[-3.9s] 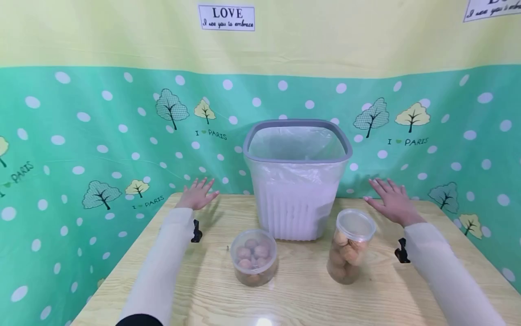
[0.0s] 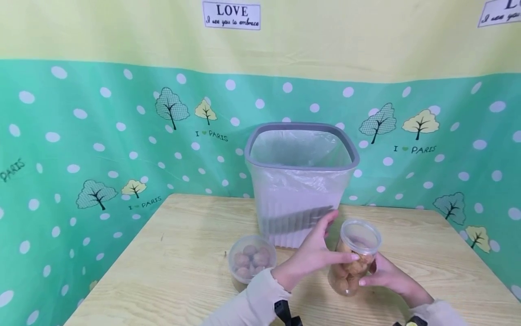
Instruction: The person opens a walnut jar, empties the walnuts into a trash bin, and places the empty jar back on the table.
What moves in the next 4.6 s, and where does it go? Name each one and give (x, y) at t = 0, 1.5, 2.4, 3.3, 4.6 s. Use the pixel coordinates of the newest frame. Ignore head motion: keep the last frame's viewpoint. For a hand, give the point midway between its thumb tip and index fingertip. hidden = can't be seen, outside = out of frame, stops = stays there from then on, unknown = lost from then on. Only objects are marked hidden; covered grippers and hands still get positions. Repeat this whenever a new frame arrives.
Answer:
tall clear jar of walnuts: hidden (352, 263) (339, 261) (315, 246) (305, 239)
clear plastic screw lid: (361, 236) (360, 237) (342, 234) (306, 211) (277, 223)
left hand: (346, 234) (360, 237) (342, 232) (302, 210) (280, 224)

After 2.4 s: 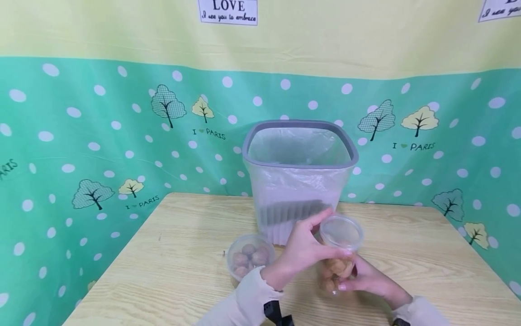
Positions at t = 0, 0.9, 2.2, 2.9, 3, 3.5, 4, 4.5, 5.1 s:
tall clear jar of walnuts: (338, 260) (314, 245) (304, 239) (303, 238) (302, 239) (301, 239) (301, 228) (301, 229) (302, 241)
clear plastic screw lid: (341, 233) (304, 210) (276, 222) (274, 224) (274, 224) (273, 224) (275, 211) (275, 213) (273, 228)
left hand: (341, 231) (301, 210) (278, 224) (276, 226) (275, 226) (277, 225) (279, 208) (273, 213) (269, 232)
right hand: (331, 272) (312, 254) (310, 250) (308, 248) (308, 248) (307, 249) (307, 241) (308, 242) (309, 253)

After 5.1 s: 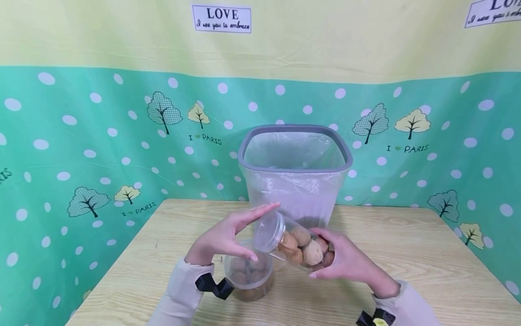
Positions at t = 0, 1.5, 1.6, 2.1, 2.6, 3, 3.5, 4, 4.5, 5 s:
tall clear jar of walnuts: (298, 244) (296, 244) (295, 243) (296, 241) (300, 243) (303, 255) (302, 261) (304, 261) (305, 261) (306, 252)
clear plastic screw lid: (269, 231) (269, 229) (271, 227) (272, 224) (274, 224) (275, 239) (275, 248) (277, 249) (279, 247) (282, 236)
left hand: (264, 235) (267, 227) (268, 225) (269, 222) (267, 222) (265, 234) (266, 245) (269, 247) (273, 244) (274, 233)
right hand: (306, 256) (302, 256) (302, 255) (302, 254) (307, 257) (308, 268) (308, 274) (309, 274) (311, 272) (310, 265)

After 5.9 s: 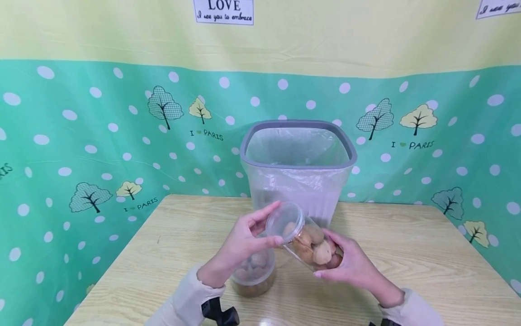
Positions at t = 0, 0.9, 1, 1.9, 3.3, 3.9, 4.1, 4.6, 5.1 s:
tall clear jar of walnuts: (308, 243) (308, 243) (308, 245) (305, 265) (305, 249) (302, 242) (301, 242) (305, 244) (302, 257)
clear plastic screw lid: (284, 224) (284, 223) (283, 225) (277, 251) (280, 231) (278, 225) (277, 224) (280, 224) (275, 238)
left hand: (279, 220) (273, 222) (273, 226) (272, 251) (276, 227) (275, 221) (273, 219) (266, 220) (268, 238)
right hand: (313, 254) (314, 256) (314, 259) (313, 277) (311, 262) (310, 255) (310, 254) (311, 257) (307, 271)

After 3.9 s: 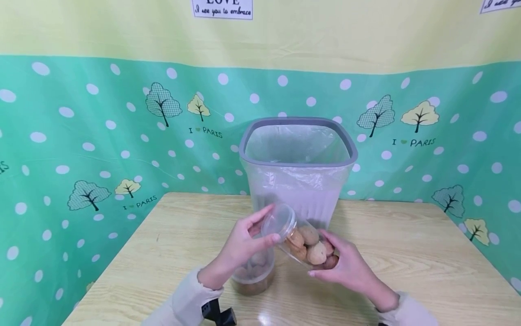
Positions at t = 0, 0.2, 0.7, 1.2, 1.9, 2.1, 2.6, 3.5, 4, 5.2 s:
tall clear jar of walnuts: (302, 241) (301, 241) (305, 243) (302, 256) (301, 265) (301, 265) (300, 258) (302, 249) (300, 247) (304, 254)
clear plastic screw lid: (278, 224) (277, 223) (280, 223) (274, 238) (271, 250) (271, 250) (272, 240) (275, 230) (275, 229) (278, 234)
left hand: (274, 220) (272, 218) (265, 219) (268, 237) (271, 251) (272, 249) (273, 236) (277, 223) (276, 220) (269, 236)
right hand: (310, 254) (310, 253) (311, 256) (307, 270) (305, 276) (306, 276) (306, 270) (308, 262) (307, 260) (308, 269)

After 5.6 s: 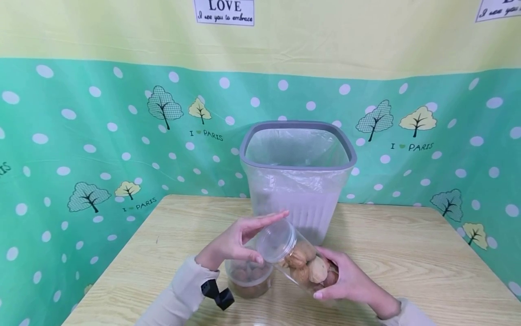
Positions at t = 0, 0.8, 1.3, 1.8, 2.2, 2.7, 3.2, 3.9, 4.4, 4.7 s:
tall clear jar of walnuts: (302, 260) (303, 254) (303, 250) (302, 247) (304, 248) (317, 246) (336, 243) (349, 239) (352, 238) (355, 236)
clear plastic screw lid: (276, 240) (278, 235) (280, 230) (278, 226) (274, 224) (266, 227) (271, 251) (297, 293) (298, 300) (298, 304)
left hand: (271, 239) (273, 234) (277, 228) (276, 225) (272, 222) (264, 226) (271, 247) (299, 292) (299, 298) (302, 299)
right hand: (308, 274) (308, 268) (307, 264) (308, 262) (309, 262) (321, 260) (341, 256) (354, 254) (357, 253) (360, 252)

